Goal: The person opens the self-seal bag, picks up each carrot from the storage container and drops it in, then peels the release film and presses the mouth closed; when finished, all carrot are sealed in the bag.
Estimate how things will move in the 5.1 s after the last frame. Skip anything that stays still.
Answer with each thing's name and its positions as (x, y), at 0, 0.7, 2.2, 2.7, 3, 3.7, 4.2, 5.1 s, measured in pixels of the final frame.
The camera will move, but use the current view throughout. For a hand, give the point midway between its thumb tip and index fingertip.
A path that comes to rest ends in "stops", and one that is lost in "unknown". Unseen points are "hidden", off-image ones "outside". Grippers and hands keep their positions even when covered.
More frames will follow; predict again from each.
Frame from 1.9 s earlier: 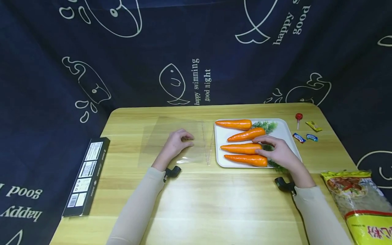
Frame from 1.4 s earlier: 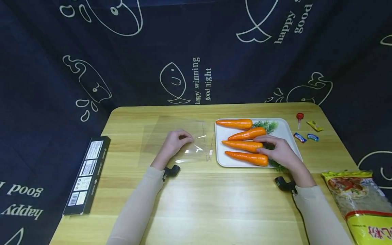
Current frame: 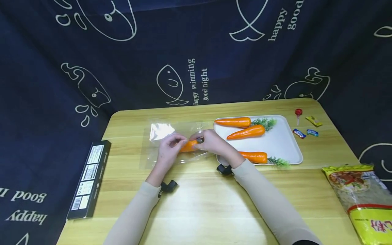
orange toy carrot with green leaves: (189, 146) (187, 154) (187, 154) (187, 154) (187, 154) (187, 154) (188, 148) (215, 150)
orange toy carrot with green leaves: (252, 157) (247, 156) (192, 143) (192, 143) (192, 143) (192, 143) (181, 140) (200, 148)
clear plastic self-seal bag: (178, 144) (180, 146) (180, 148) (181, 148) (181, 146) (184, 146) (184, 141) (203, 136)
left hand: (189, 141) (188, 141) (190, 141) (192, 142) (199, 127) (209, 128) (191, 108) (183, 110)
right hand: (193, 144) (262, 153) (217, 141) (205, 159) (205, 160) (205, 161) (210, 146) (250, 108)

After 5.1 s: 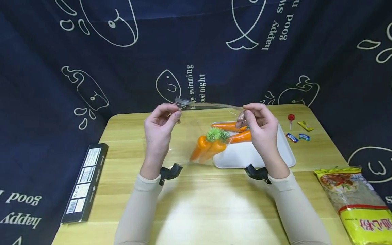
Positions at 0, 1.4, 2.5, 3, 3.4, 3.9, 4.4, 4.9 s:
orange toy carrot with green leaves: (214, 150) (204, 156) (205, 161) (210, 154) (209, 150) (198, 150) stops
orange toy carrot with green leaves: (200, 147) hidden hidden (201, 151) (200, 146) (193, 146) (194, 148) (191, 147)
clear plastic self-seal bag: (202, 137) (203, 143) (203, 149) (201, 141) (201, 139) (197, 139) stops
thin translucent release film strip: (211, 105) hidden (216, 121) (260, 103) (269, 132) (274, 146) stops
left hand: (182, 111) (205, 118) (206, 122) (190, 114) (188, 111) (188, 111) (189, 111) (182, 108)
right hand: (246, 111) (206, 118) (223, 117) (288, 97) unknown

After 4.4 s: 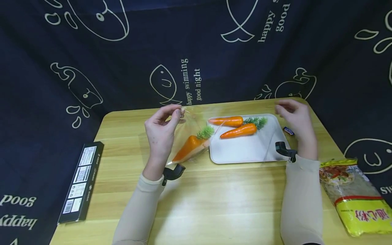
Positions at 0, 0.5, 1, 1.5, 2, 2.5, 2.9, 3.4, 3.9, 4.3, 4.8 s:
orange toy carrot with green leaves: (195, 149) (195, 148) (209, 143) (219, 147) (220, 143) (214, 139) (219, 143) (222, 138) (221, 144) (219, 147) (211, 176)
orange toy carrot with green leaves: (187, 146) (185, 145) (198, 138) (204, 145) (206, 142) (201, 136) (206, 144) (209, 142) (208, 145) (206, 147) (198, 176)
clear plastic self-seal bag: (192, 137) (190, 136) (196, 133) (201, 136) (201, 138) (198, 134) (201, 138) (204, 138) (203, 139) (201, 141) (196, 169)
left hand: (183, 108) (175, 105) (180, 106) (177, 109) (178, 113) (178, 111) (186, 112) (203, 120) (201, 120) (195, 120) (185, 141)
right hand: (276, 106) (219, 118) (224, 113) (238, 106) (241, 116) (239, 115) (241, 111) (236, 103) (222, 117) (226, 117) (216, 139)

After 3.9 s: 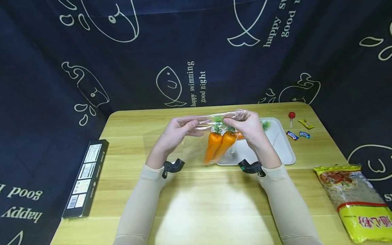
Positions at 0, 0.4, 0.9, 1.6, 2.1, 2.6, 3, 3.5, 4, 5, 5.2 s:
orange toy carrot with green leaves: (225, 144) (223, 147) (215, 175) (203, 200) stops
orange toy carrot with green leaves: (213, 146) (210, 147) (202, 175) (191, 203) (188, 201) stops
orange toy carrot with green leaves: (239, 135) (239, 135) (239, 135) (239, 135) (239, 135) (239, 135) (243, 130) (242, 132) (238, 119) (215, 133) (214, 133)
clear plastic self-seal bag: (208, 140) (206, 141) (200, 168) (192, 195) (189, 196) stops
clear plastic self-seal bag: (176, 136) (176, 136) (176, 136) (176, 136) (176, 136) (176, 136) (178, 134) (178, 133) (181, 130) (183, 135) (181, 135)
left hand: (206, 121) (200, 120) (189, 141) (173, 165) (170, 141) (199, 134) (199, 137) (195, 133) (194, 128) (199, 133) (197, 132)
right hand: (227, 119) (231, 119) (220, 140) (212, 161) (223, 152) (260, 123) (259, 129) (255, 133) (252, 126) (225, 134) (226, 134)

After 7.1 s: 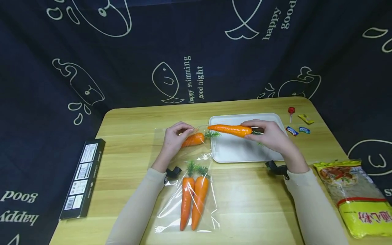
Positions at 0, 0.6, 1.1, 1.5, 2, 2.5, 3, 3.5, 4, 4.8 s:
orange toy carrot with green leaves: (193, 140) (193, 140) (193, 140) (193, 140) (193, 140) (192, 139) (190, 128) (208, 142) (214, 152) (210, 155)
orange toy carrot with green leaves: (232, 130) (193, 147) (193, 148) (193, 148) (193, 148) (192, 148) (205, 123) (226, 137) (230, 149) (220, 161)
clear plastic self-seal bag: (183, 143) (182, 143) (182, 143) (183, 143) (186, 143) (186, 142) (196, 119) (211, 126) (216, 134) (209, 138)
thin translucent release film strip: hidden hidden hidden hidden hidden hidden (207, 92) (217, 90) (224, 96) (223, 96)
left hand: (196, 129) (197, 131) (198, 130) (201, 132) (205, 123) (208, 124) (186, 89) (182, 99) (195, 105) (199, 107)
right hand: (245, 131) (203, 145) unknown

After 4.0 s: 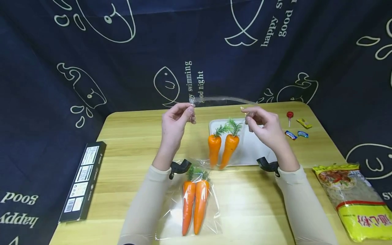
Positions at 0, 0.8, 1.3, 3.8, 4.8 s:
orange toy carrot with green leaves: (214, 149) (212, 151) (211, 150) (206, 146) (207, 142)
orange toy carrot with green leaves: (230, 149) (220, 160) (220, 160) (216, 146) (220, 145)
clear plastic self-seal bag: (216, 136) (210, 140) (207, 140) (204, 136) (207, 134)
thin translucent release film strip: (224, 99) (223, 99) (221, 98) (253, 138) (253, 138)
right hand: (248, 115) (202, 108) (204, 108) unknown

